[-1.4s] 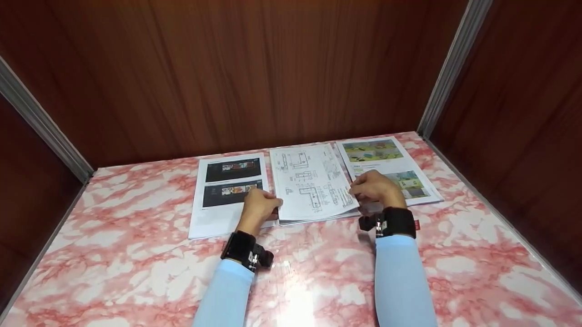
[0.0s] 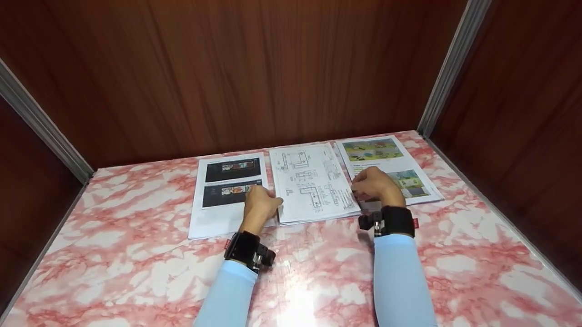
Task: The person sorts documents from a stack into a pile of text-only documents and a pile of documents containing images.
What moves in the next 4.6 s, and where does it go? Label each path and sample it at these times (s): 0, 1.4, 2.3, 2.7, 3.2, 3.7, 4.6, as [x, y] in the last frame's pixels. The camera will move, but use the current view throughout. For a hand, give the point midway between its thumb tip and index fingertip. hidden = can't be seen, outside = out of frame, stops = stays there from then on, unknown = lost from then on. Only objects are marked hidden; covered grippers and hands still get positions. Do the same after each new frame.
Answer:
sheet with colorful green pictures: [385, 167] [378, 170] [380, 170] [379, 170] [379, 170] [377, 168] [367, 180]
left hand: [282, 197] [367, 192] [370, 196] [370, 196] [371, 196] [370, 196] [349, 188]
right hand: [357, 183] [419, 178] [422, 178] [423, 177] [422, 175] [422, 168] [405, 188]

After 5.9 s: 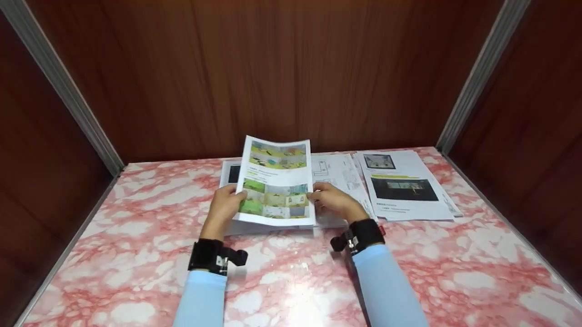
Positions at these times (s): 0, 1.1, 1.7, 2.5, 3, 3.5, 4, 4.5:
sheet with colorful green pictures: [276, 181] [257, 186] [257, 190] stops
left hand: [251, 187] [231, 197] [231, 200] [226, 201] [225, 202] [221, 203] [219, 203] [225, 207]
right hand: [312, 193] [295, 199] stops

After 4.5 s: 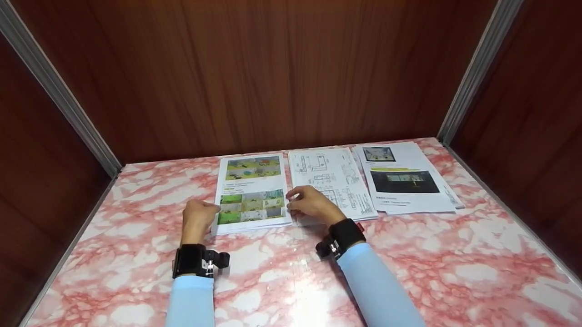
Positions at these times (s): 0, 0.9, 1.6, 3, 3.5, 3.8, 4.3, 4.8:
sheet with dark picture and yellow highlight: [403, 176] [403, 176] [403, 176] [403, 175] [404, 175] [404, 175] [396, 175] [375, 184]
left hand: [222, 206] [224, 208] [244, 201] [381, 190] [384, 195] [387, 196] [375, 192] [352, 191]
right hand: [292, 199] [292, 201] [292, 202] [446, 196] [444, 201] unknown

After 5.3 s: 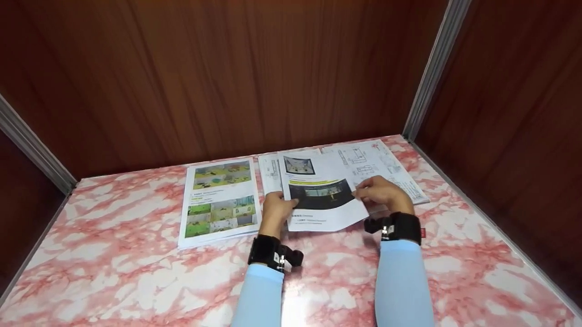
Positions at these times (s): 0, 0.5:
sheet with dark picture and yellow highlight: [319, 189] [306, 187]
left hand: [298, 195] [280, 195]
right hand: [360, 191] [346, 191]

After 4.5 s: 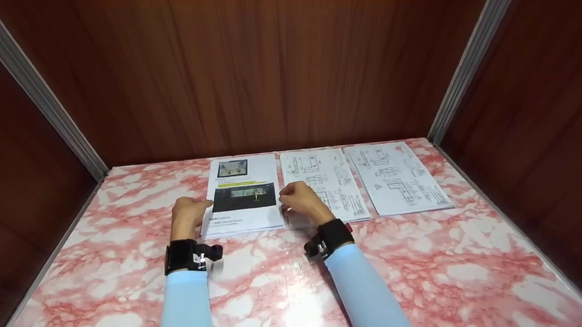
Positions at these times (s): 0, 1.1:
left hand: [212, 201] [273, 168]
right hand: [285, 195] [368, 160]

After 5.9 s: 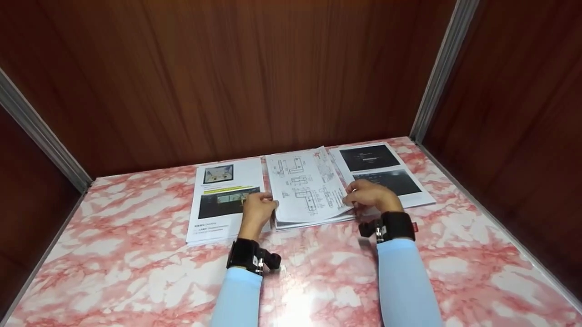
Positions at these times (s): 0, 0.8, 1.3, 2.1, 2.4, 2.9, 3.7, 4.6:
left hand: [279, 195] [278, 199] [278, 199] [277, 199] [277, 199] [278, 198] [276, 194] [348, 177]
right hand: [349, 197] [352, 200] [353, 200] [354, 201] [355, 200] [355, 198] [357, 193] [425, 155]

